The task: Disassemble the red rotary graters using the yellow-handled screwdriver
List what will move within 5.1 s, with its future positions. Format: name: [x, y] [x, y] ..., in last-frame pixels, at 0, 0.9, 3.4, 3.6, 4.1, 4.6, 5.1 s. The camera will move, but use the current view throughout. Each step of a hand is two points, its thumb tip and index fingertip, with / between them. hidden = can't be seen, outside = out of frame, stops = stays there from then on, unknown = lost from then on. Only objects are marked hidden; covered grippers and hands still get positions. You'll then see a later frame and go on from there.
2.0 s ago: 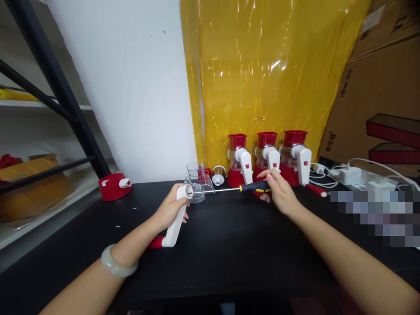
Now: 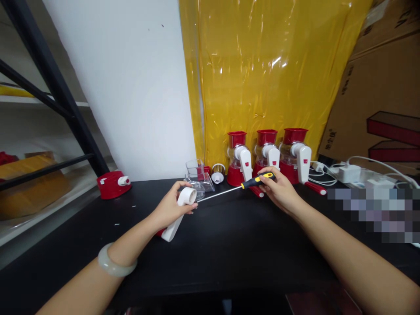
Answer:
yellow and black screwdriver: [243, 186] [252, 183] [246, 213] stops
white crank handle with red grip: [175, 220] [181, 219] [182, 213] [183, 213] [181, 209] [179, 221] [181, 230]
white crank cover plate: hidden hidden hidden hidden [201, 201] [220, 202] [215, 201]
left hand: [198, 206]/[191, 188] [215, 211]/[210, 195] [202, 207]/[203, 193] [201, 205]/[203, 192] [186, 184]/[192, 181] [202, 192]/[200, 196] [210, 204]/[206, 208]
right hand: [258, 176]/[260, 174] [256, 184]/[255, 179] [206, 200]/[206, 212] [205, 200]/[206, 213] [219, 186]/[218, 198] [219, 183]/[225, 192] [220, 181]/[222, 191]

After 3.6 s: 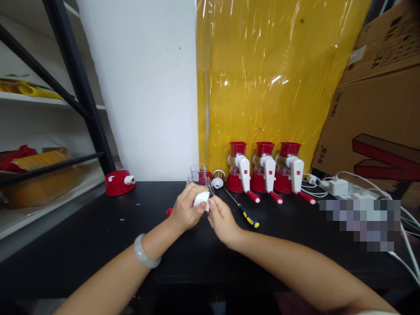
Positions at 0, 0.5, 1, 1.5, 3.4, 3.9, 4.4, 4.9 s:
white crank handle with red grip: [190, 208] [187, 205] [184, 217] [184, 227] [183, 226] [183, 227] [195, 214] [199, 213]
white crank cover plate: hidden [207, 198] [222, 202] [218, 200] [128, 201] stops
left hand: [206, 203]/[208, 192] [193, 184]/[198, 182] [206, 193]/[202, 197] [211, 205]/[207, 209] [132, 198]/[117, 200] [203, 209]/[189, 212] [204, 212]/[200, 213] [210, 212]/[204, 213]
right hand: [209, 199]/[209, 211] [222, 187]/[220, 199] [221, 186]/[226, 194] [222, 184]/[223, 193] [211, 193]/[213, 203] [209, 215]/[208, 215] [211, 210]/[209, 207] [210, 207]/[212, 206]

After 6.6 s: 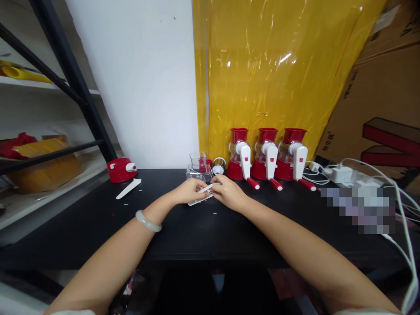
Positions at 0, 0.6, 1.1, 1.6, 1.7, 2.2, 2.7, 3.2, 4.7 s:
white crank handle with red grip: [200, 196] [201, 196] [200, 195] [200, 194] [200, 193] [202, 190] [203, 194] [203, 200] [202, 205]
left hand: [210, 197]/[210, 195] [209, 193]/[209, 192] [208, 195]/[210, 192] [208, 193]/[209, 190] [209, 192]/[209, 190] [207, 192]/[208, 189] [206, 197]/[210, 193] [210, 202]/[213, 194] [210, 207]/[213, 203]
right hand: [211, 193]/[211, 193] [211, 192]/[209, 190] [210, 191]/[210, 191] [209, 193]/[208, 193] [210, 192]/[208, 191] [213, 212]/[211, 213] [215, 190]/[210, 179] [213, 196]/[210, 189] [217, 201]/[209, 196]

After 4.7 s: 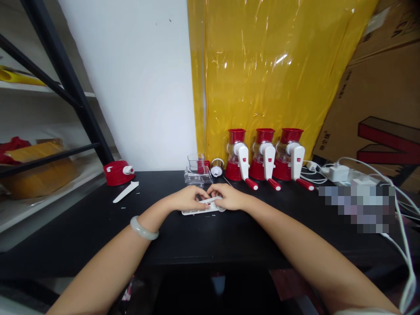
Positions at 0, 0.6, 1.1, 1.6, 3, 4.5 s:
white crank handle with red grip: [200, 207] [199, 202] [157, 190] hidden [120, 198] [120, 198]
left hand: [208, 208]/[212, 204] [206, 203]/[207, 200] [175, 191]/[175, 188] unknown
right hand: [215, 202]/[208, 198] [217, 177]/[206, 186] [212, 184]/[203, 196] [208, 189]/[201, 200] [206, 187]/[205, 194] [213, 194]/[219, 193]

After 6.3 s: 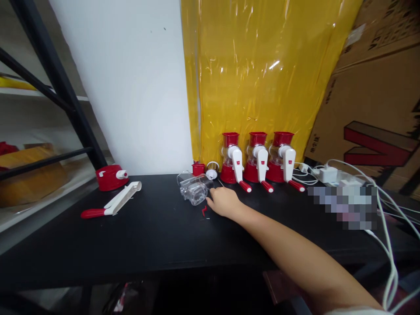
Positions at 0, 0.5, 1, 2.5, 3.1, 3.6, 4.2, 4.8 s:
yellow and black screwdriver: hidden hidden hidden [243, 154] [236, 165] [236, 167] [234, 172] [234, 174]
clear plastic grater housing: [193, 189] [193, 189] [193, 189] [178, 168] [177, 178] [179, 183] [181, 190] [184, 190]
right hand: [207, 198]/[212, 196] [208, 198]/[212, 197] [208, 195]/[213, 194] [255, 161]/[255, 158] [252, 159]/[253, 163] [252, 158]/[252, 164] [248, 162]/[249, 166] [247, 164]/[248, 167]

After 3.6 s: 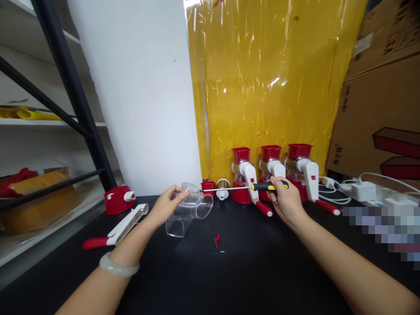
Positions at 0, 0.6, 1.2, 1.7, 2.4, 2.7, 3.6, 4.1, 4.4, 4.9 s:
yellow and black screwdriver: [252, 187] [250, 193] stops
clear plastic grater housing: [188, 207] [191, 215] [194, 215] [196, 216] stops
left hand: [188, 192]/[184, 197] [196, 204]/[193, 198] [184, 191]/[187, 199] [189, 193]/[188, 203] [190, 193]/[187, 204] stops
right hand: [270, 177]/[271, 183] [266, 181]/[267, 185] [265, 183]/[267, 186] [262, 187]/[264, 187] [263, 183]/[260, 188] [271, 184]/[267, 182] [269, 186]/[267, 182] [270, 184]/[267, 182] [266, 181]/[264, 186] [267, 181]/[267, 185]

